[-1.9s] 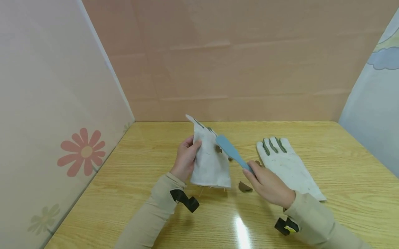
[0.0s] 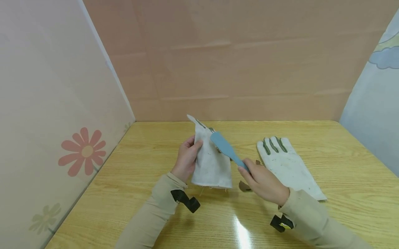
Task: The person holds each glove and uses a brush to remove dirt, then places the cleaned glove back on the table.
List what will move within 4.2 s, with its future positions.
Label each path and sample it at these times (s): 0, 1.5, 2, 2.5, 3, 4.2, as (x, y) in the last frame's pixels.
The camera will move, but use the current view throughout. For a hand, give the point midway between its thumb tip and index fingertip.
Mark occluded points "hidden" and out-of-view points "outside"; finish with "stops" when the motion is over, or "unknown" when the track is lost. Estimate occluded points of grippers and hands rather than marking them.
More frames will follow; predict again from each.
light blue cleaning brush: (229, 152) (234, 151) (235, 156) (231, 153) (235, 156) (240, 160)
right hand: (244, 173) (247, 173) (249, 177) (246, 174) (250, 176) (255, 180)

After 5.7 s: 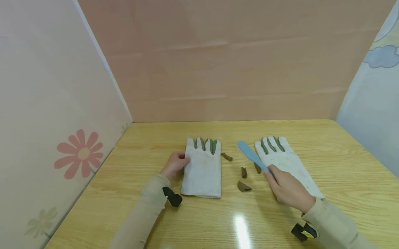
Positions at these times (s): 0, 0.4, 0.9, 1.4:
light blue cleaning brush: (256, 158) (261, 156) (318, 158) (323, 170)
right hand: (270, 178) (277, 173) (332, 172) (343, 179)

